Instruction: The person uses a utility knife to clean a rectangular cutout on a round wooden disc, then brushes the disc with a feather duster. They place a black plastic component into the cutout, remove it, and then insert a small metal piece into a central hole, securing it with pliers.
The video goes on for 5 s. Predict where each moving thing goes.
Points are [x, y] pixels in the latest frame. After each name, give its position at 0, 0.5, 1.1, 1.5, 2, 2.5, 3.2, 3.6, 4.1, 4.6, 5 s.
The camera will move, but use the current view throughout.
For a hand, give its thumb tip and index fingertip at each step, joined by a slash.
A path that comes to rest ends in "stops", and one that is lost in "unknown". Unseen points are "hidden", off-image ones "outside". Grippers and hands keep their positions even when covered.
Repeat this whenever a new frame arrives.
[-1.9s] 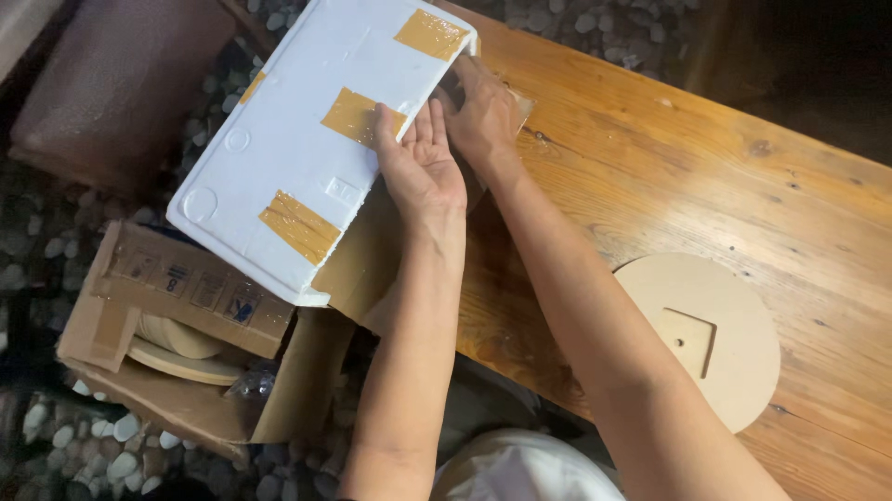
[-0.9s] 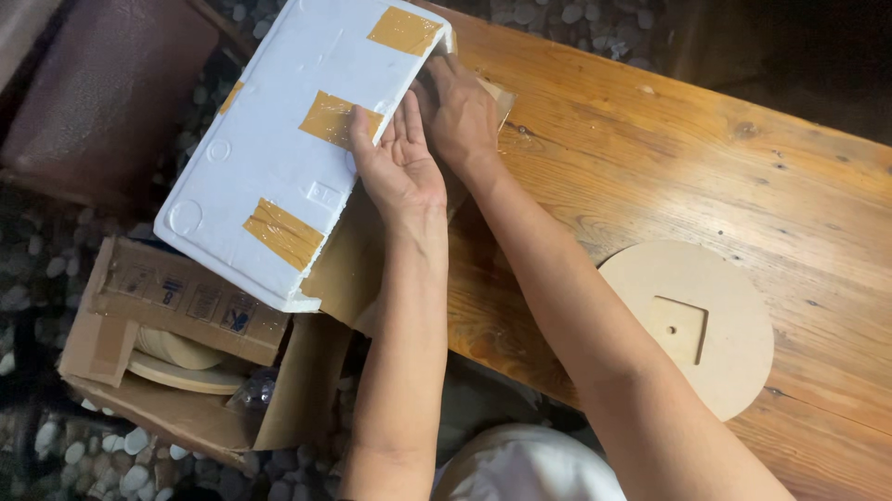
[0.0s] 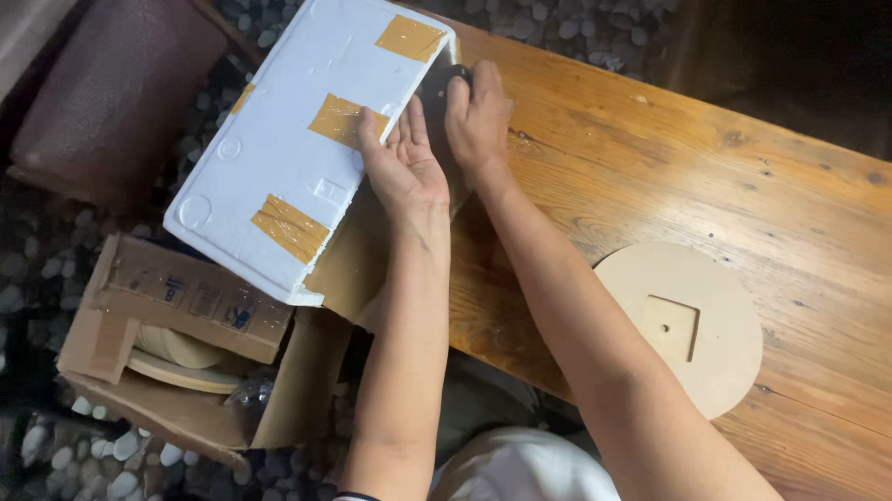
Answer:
black square clock movement: [453, 81] [466, 86] [669, 221] [742, 257] [710, 253] [699, 266] [713, 276] [714, 286] [710, 286] [734, 266] [745, 256]
left hand: [363, 113]/[372, 94] [369, 114]/[378, 100] [544, 133]/[554, 131] [710, 236]/[699, 245] [690, 250]/[702, 197] [702, 263]/[719, 221] [705, 267]/[723, 230] [707, 276]/[729, 230] [707, 272]/[730, 231] [678, 223]/[648, 251] [657, 252]/[629, 249]
right hand: [462, 79]/[466, 91] [491, 68]/[476, 78] [699, 222]/[686, 220] [738, 284]/[768, 263] [757, 273]/[775, 223] [726, 262]/[724, 248] [824, 254]/[863, 212] [750, 263]/[733, 278] [748, 263]/[723, 259] [772, 262]/[755, 250] [784, 258]/[767, 246]

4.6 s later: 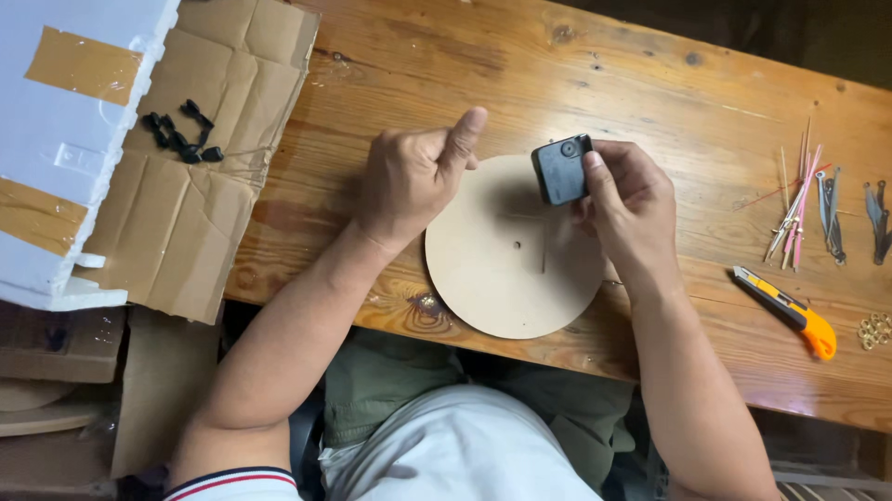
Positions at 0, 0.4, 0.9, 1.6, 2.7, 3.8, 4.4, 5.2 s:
round wooden disc: [516, 246] [514, 243] [522, 242] [514, 193] [515, 189] stops
black square clock movement: [563, 168] [577, 157] [592, 153] [671, 150] [673, 135] [532, 210] [519, 208] [511, 201]
left hand: [485, 127]/[472, 166] [487, 166]/[468, 170] [496, 172]/[485, 146] [470, 125]/[482, 100] stops
right hand: [593, 157]/[579, 148] [608, 152]/[595, 143] [622, 147]/[611, 136] [706, 133]/[690, 118] [699, 141]/[696, 126] [560, 202]/[553, 179] [547, 187]/[528, 174] [539, 176]/[523, 157]

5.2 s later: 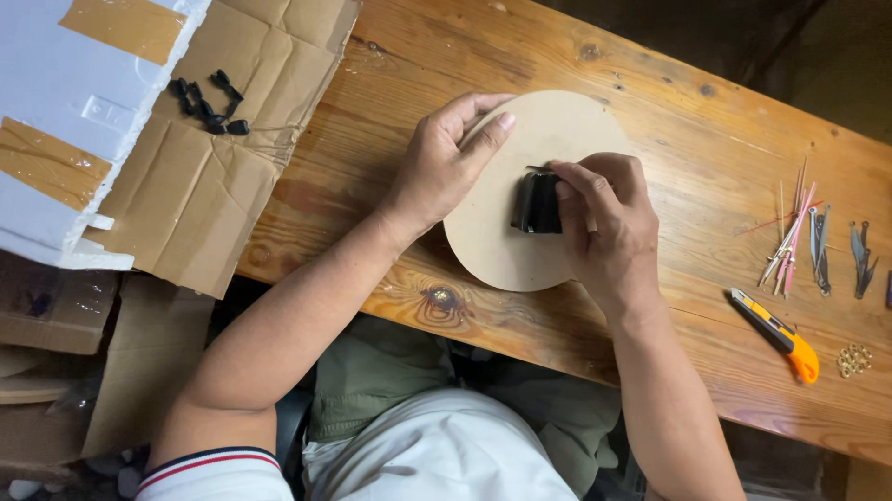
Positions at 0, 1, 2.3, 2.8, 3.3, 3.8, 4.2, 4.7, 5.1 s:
round wooden disc: [539, 191] [536, 191] [556, 192] [556, 190] [559, 194] [557, 190] [557, 191] [563, 191] [590, 198]
black square clock movement: [541, 203] [541, 202] [559, 208] [557, 207] [557, 211] [559, 204] [556, 205] [562, 210] [577, 222]
left hand: [509, 120]/[518, 103] [509, 122]/[519, 104] [552, 206]/[522, 83] [548, 221]/[505, 87] [549, 229]/[501, 93] [516, 233]/[467, 133] [520, 222]/[462, 134] [523, 224]/[469, 140] [567, 241]/[485, 153]
right hand: [570, 182]/[558, 161] [525, 235]/[549, 170] [568, 206]/[662, 124] [567, 215]/[668, 128] [564, 222]/[679, 135] [571, 212]/[680, 126] [567, 213]/[673, 129] [574, 220]/[668, 140] [586, 241]/[731, 169]

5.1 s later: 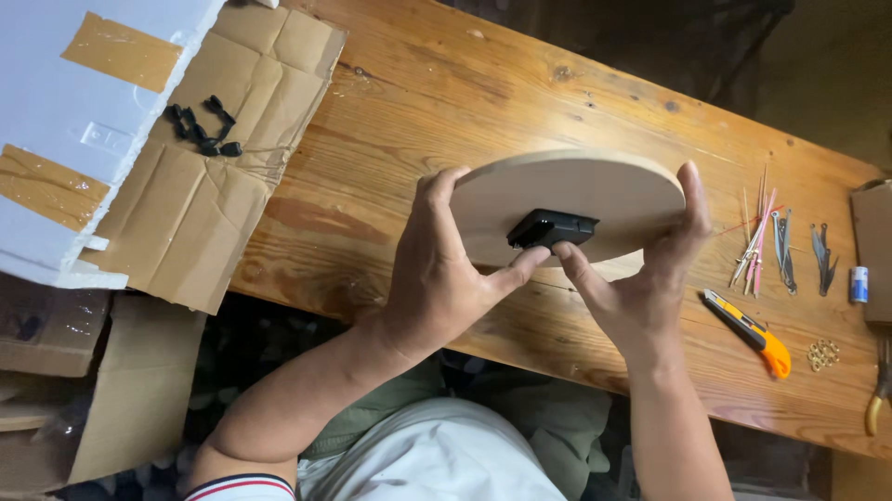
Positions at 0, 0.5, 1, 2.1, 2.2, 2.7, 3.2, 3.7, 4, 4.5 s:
round wooden disc: [563, 207] [571, 241] [563, 304] [555, 280] [554, 278] stops
black square clock movement: [552, 230] [555, 255] [561, 279] [560, 270] [558, 270] stops
left hand: [543, 248]/[462, 168] [556, 267]/[470, 195] [525, 305]/[470, 290] [519, 287]/[528, 277] [519, 287]/[532, 279] [520, 378]/[537, 281] [537, 384]/[548, 284] [550, 371]/[550, 288] [558, 377]/[560, 291] [575, 373]/[562, 289]
right hand: [562, 247]/[687, 177] [560, 266]/[683, 234] [639, 342]/[649, 336] [604, 311]/[602, 318] [599, 310]/[594, 313] [582, 312]/[581, 303] [564, 365]/[567, 294] [562, 333]/[560, 292] [564, 329]/[562, 291] [579, 319]/[568, 291]

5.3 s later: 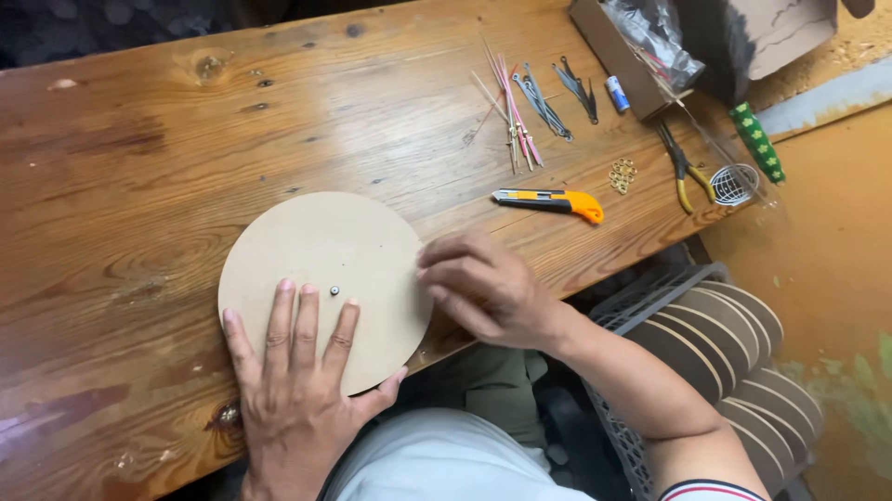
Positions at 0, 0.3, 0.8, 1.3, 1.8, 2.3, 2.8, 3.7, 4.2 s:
small brass washer: hidden hidden hidden hidden [618, 185] [630, 167] [419, 262] [347, 273] [341, 288]
right hand: [432, 291]/[423, 278] [645, 179]/[647, 177] [632, 195]/[625, 189] [631, 192]/[626, 185] [626, 192]/[624, 185] [631, 174]/[640, 171] [428, 266]/[420, 262] [351, 283]/[344, 277] [346, 294]/[332, 292]

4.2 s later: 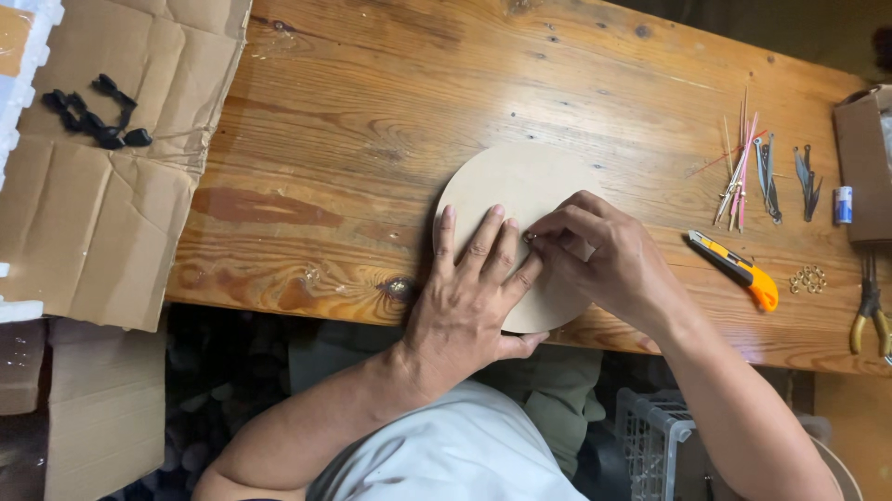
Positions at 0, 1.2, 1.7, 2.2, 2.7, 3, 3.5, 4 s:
small brass nut: hidden hidden hidden [740, 265] [528, 230] [524, 227] [524, 231] [517, 229]
right hand: [541, 243]/[532, 235] [798, 293]/[801, 294] [810, 289]/[814, 293] [754, 266]/[773, 263] [538, 241]/[546, 212] [534, 240]/[532, 211] [538, 249]/[529, 221] [523, 245]/[514, 223]

